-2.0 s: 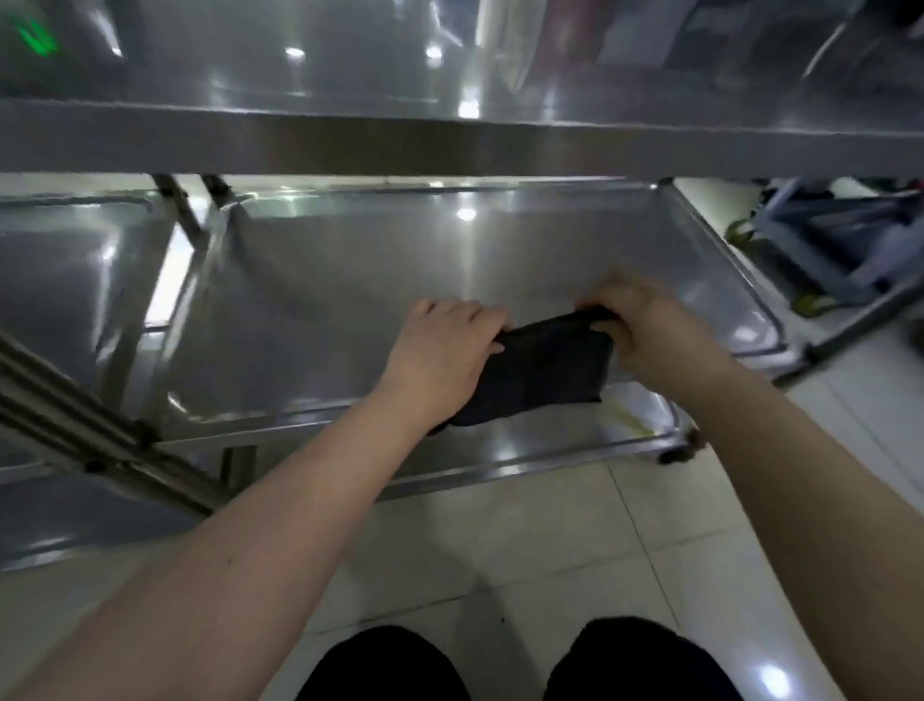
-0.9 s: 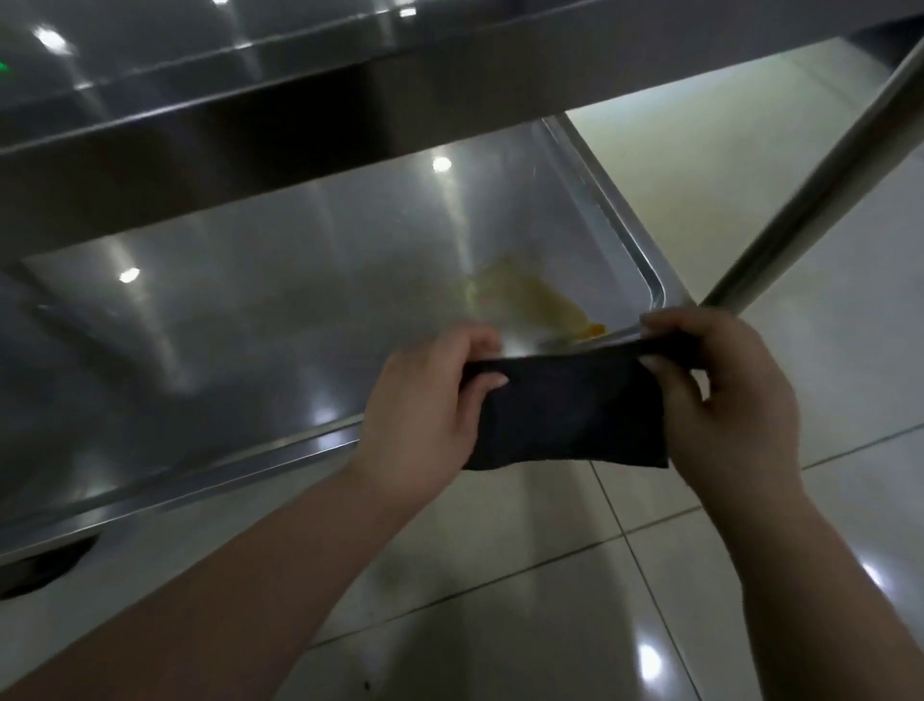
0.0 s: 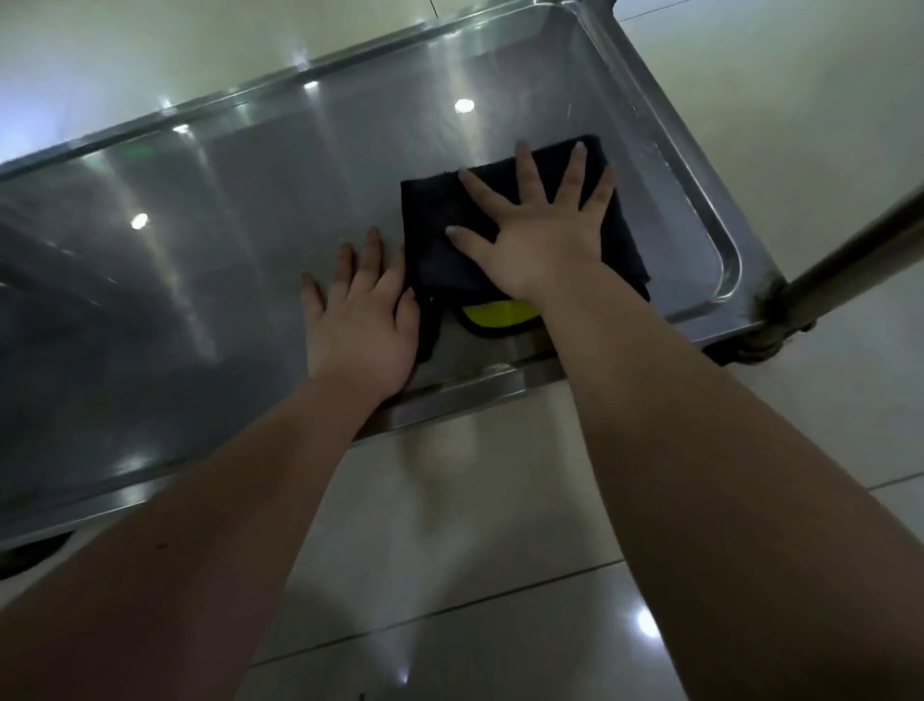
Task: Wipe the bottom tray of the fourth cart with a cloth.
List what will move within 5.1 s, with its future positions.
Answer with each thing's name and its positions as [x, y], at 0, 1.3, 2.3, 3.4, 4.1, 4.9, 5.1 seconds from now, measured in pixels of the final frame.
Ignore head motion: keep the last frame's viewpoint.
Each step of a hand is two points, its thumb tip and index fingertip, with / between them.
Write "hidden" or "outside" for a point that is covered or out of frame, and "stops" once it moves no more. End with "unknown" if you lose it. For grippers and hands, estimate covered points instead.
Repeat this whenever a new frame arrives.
dark gray and yellow cloth: [513, 238] [562, 303] [375, 349] [579, 273] [588, 272] [258, 390] [202, 340]
left hand: [403, 290]/[397, 238] [412, 287]/[407, 233] [260, 331]/[259, 275] [295, 328]/[266, 272] [289, 327]/[266, 274] [320, 360]/[279, 305] [267, 319]/[222, 262]
right hand: [450, 230]/[467, 167] [508, 312]/[523, 232] [301, 372]/[327, 282] [519, 298]/[536, 215] [524, 290]/[547, 212] [373, 344]/[372, 284] [344, 367]/[350, 296]

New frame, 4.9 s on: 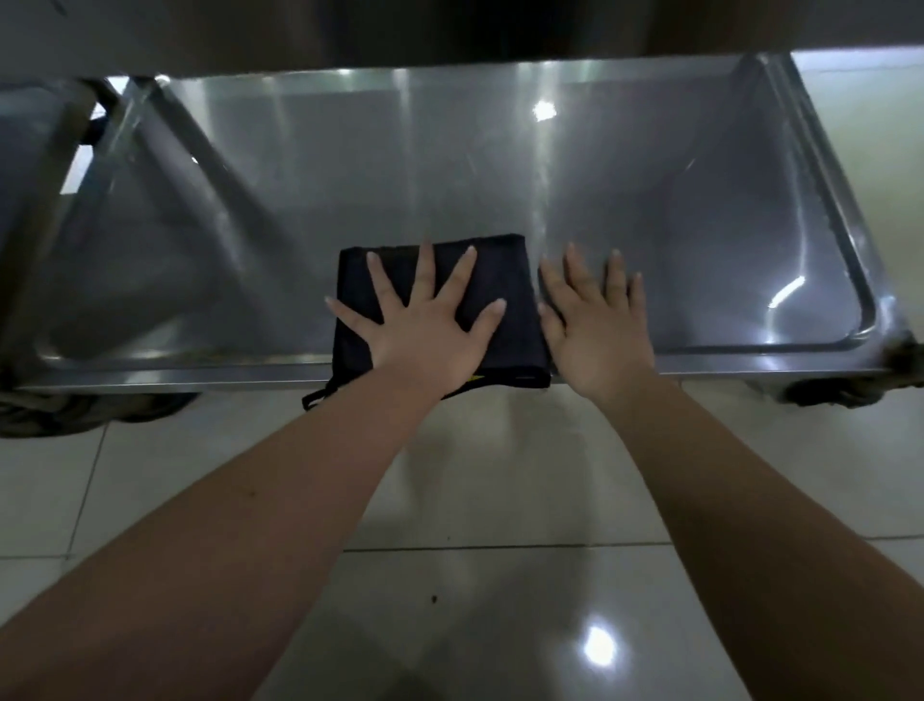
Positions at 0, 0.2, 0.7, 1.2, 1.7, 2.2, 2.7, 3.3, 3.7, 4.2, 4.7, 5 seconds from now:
dark gray and yellow cloth: [437, 314] [391, 260] [369, 308] [257, 272] [296, 324] [245, 297] [148, 312] [139, 310] [128, 268] [147, 259] [129, 312] [259, 324]
left hand: [504, 301]/[472, 247] [458, 256]/[421, 198] [444, 322]/[407, 247] [322, 275]/[289, 215] [361, 337]/[335, 265] [358, 295]/[328, 230] [246, 294]/[221, 246] [213, 291]/[197, 241] [199, 260]/[191, 214] [217, 242]/[203, 201] [205, 306]/[192, 256] [334, 319]/[323, 264]
right hand: [544, 300]/[550, 250] [516, 313]/[530, 255] [500, 299]/[510, 246] [401, 311]/[426, 249] [402, 313]/[427, 249] [397, 312]/[425, 249] [403, 304]/[436, 246] [277, 304]/[288, 253] [276, 306]/[287, 252] [277, 305]/[289, 253] [342, 329]/[358, 267] [439, 307]/[454, 258]

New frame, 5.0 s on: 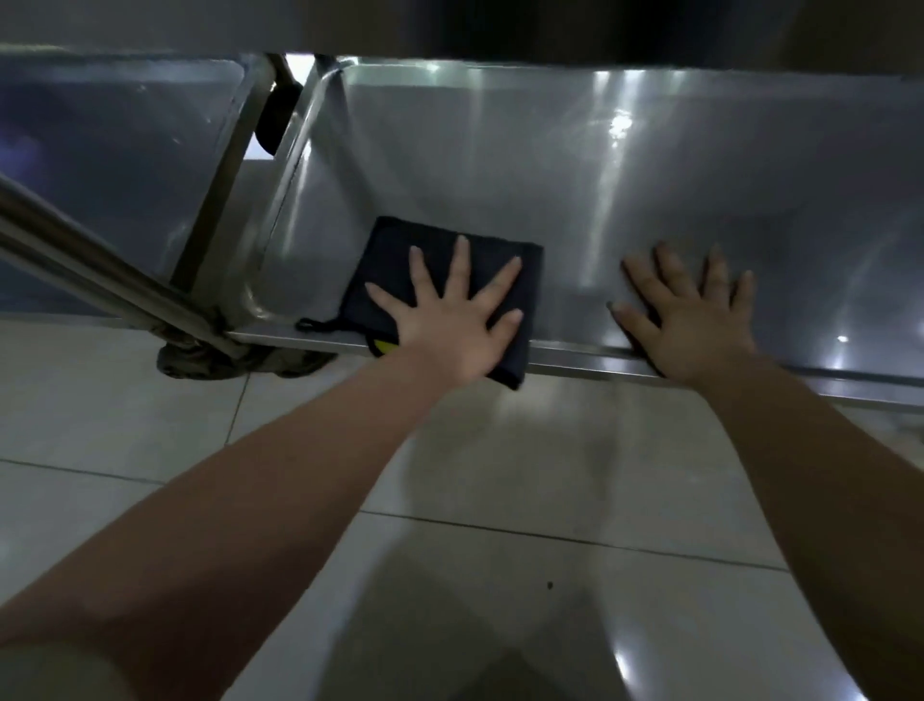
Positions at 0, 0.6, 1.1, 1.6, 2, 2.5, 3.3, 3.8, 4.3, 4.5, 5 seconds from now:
dark gray and yellow cloth: [445, 299] [610, 305] [866, 319] [719, 318] outside [823, 321] [659, 326] [674, 351] [398, 318] hidden hidden
left hand: [518, 302]/[512, 250] [518, 270]/[518, 213] [639, 288]/[638, 235] [615, 287]/[613, 239] [631, 294]/[631, 245] [623, 292]/[625, 247] [621, 259]/[627, 198] [642, 301]/[639, 289] outside/[27, 183] unknown
right hand: [614, 304]/[626, 258] [599, 273]/[605, 230] [810, 314]/[834, 259] [664, 321]/[670, 259] [886, 325]/[913, 273] [763, 321]/[781, 262] [699, 284]/[709, 248] [738, 325]/[730, 297] [584, 260]/[499, 210] unknown

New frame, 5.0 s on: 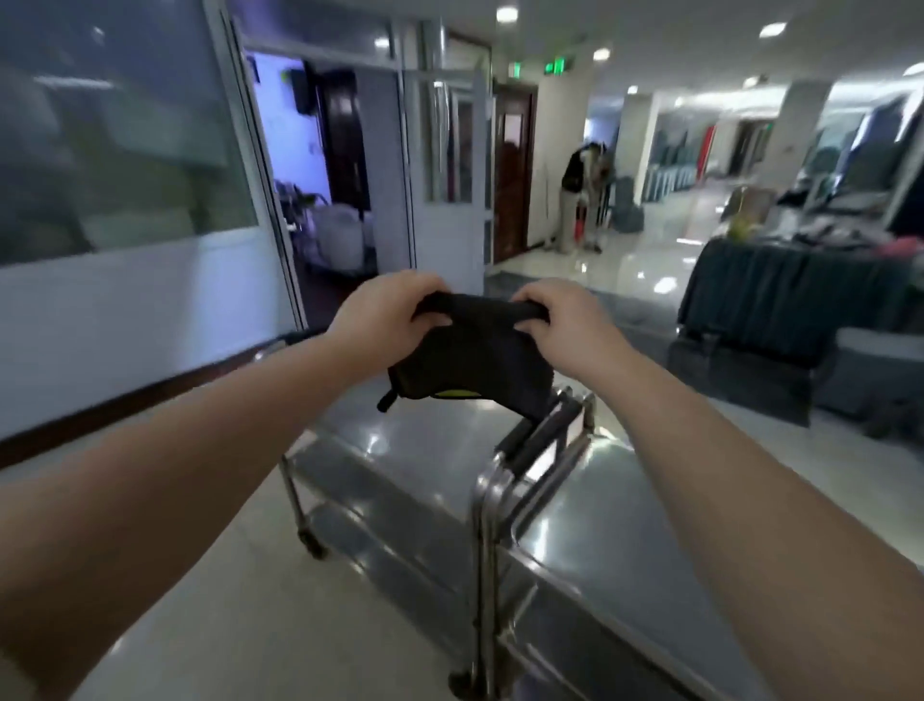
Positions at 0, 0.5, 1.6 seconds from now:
dark gray and yellow cloth: [474, 351] [200, 41] [245, 157]
left hand: [447, 310]/[449, 294] outside [220, 120]/[220, 115]
right hand: [521, 321]/[508, 314] outside [257, 122]/[256, 119]

